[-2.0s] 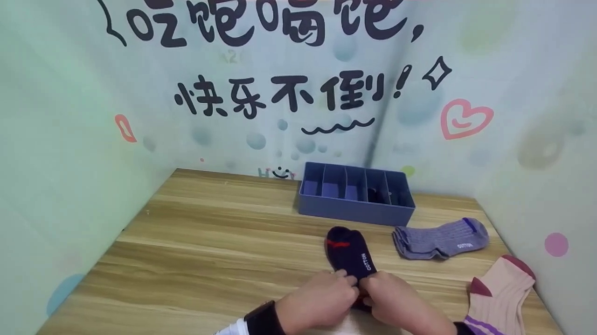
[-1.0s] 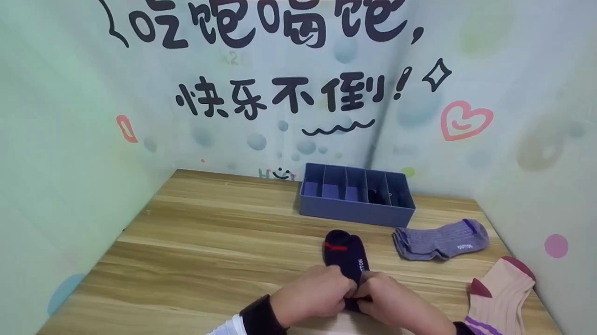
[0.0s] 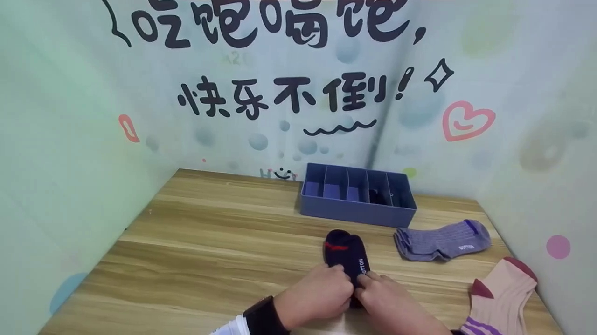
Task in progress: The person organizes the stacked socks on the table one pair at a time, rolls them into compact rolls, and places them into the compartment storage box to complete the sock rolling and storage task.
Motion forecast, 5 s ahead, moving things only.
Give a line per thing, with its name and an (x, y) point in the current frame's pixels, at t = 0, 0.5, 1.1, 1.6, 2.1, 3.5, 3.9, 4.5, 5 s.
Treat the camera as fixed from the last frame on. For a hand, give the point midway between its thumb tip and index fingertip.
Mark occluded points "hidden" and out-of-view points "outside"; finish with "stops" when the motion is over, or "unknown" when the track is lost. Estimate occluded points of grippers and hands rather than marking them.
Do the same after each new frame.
dark navy socks with red stripe: (351, 268) (354, 270) (355, 268) (354, 269) (353, 267) (359, 274) stops

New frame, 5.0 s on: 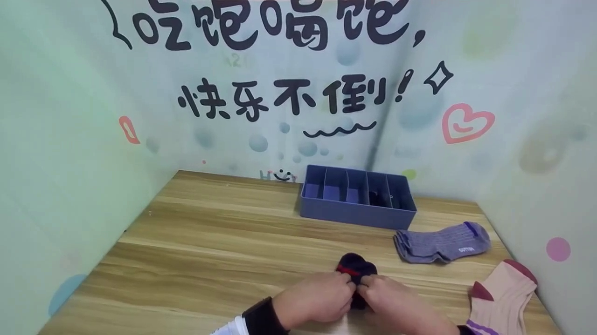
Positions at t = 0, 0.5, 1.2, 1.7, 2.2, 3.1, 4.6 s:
dark navy socks with red stripe: (358, 280) (360, 281) (358, 281) (358, 281) (360, 286) (357, 292) (358, 299)
right hand: (359, 300) (359, 292) (366, 284) (366, 288) (364, 288) (360, 302) (365, 299)

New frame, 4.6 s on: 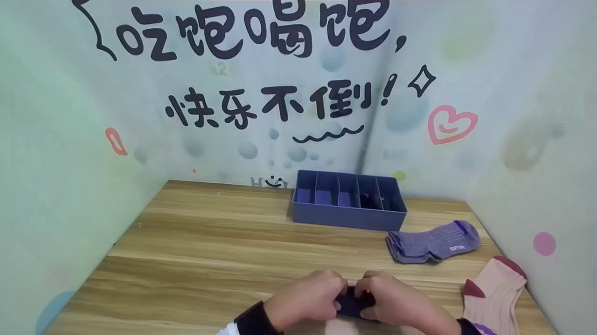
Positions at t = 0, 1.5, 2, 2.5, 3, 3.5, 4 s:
dark navy socks with red stripe: (352, 302) (347, 197) stops
beige and maroon socks with purple stripes: (491, 301) (491, 301) (453, 304) (415, 307) (378, 310) (344, 292) (317, 269)
left hand: (335, 296) (326, 293) (327, 294) (327, 294) (349, 316) (338, 303) (318, 286)
right hand: (359, 302) (371, 202) unknown

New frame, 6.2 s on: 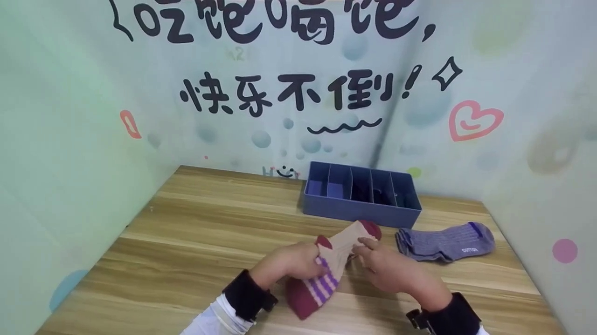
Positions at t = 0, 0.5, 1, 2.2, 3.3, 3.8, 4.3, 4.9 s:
beige and maroon socks with purple stripes: (335, 258) (333, 265) (334, 270) (336, 268) (339, 271) stops
right hand: (357, 254) (340, 298) (322, 318) (326, 311) unknown

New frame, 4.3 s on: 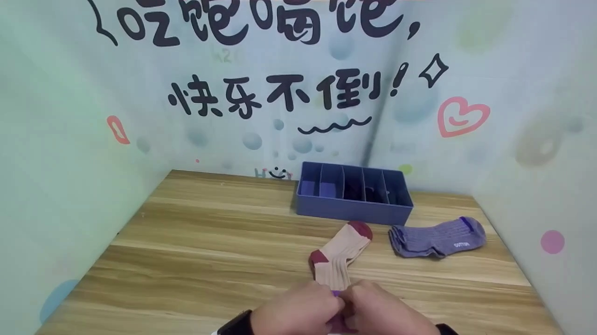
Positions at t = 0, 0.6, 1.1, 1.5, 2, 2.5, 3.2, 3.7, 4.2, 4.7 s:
beige and maroon socks with purple stripes: (334, 272) (333, 272) (337, 273) (334, 273) (335, 274) (343, 276) (333, 285) (333, 285) (332, 281) (335, 281)
left hand: (329, 318) (324, 308) (328, 317) (329, 308) (329, 302) (339, 288) (326, 285) (323, 284) (328, 292) (319, 297)
right hand: (330, 315) (343, 321) (335, 320) (331, 313) (340, 306) (337, 314) (331, 329) unknown

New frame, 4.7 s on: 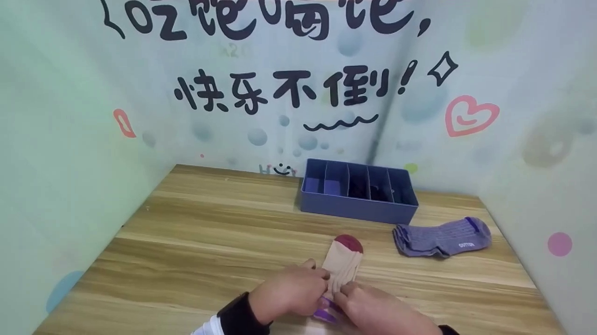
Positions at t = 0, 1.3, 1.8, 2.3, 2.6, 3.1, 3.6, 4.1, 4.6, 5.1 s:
left hand: (323, 294) (330, 277) (323, 285) (328, 289) (333, 292) (329, 285) (333, 283) (329, 281) (333, 285) (333, 274)
right hand: (332, 309) (337, 291) (337, 282) (339, 291) (342, 288) (346, 283) (348, 286) (343, 280) stops

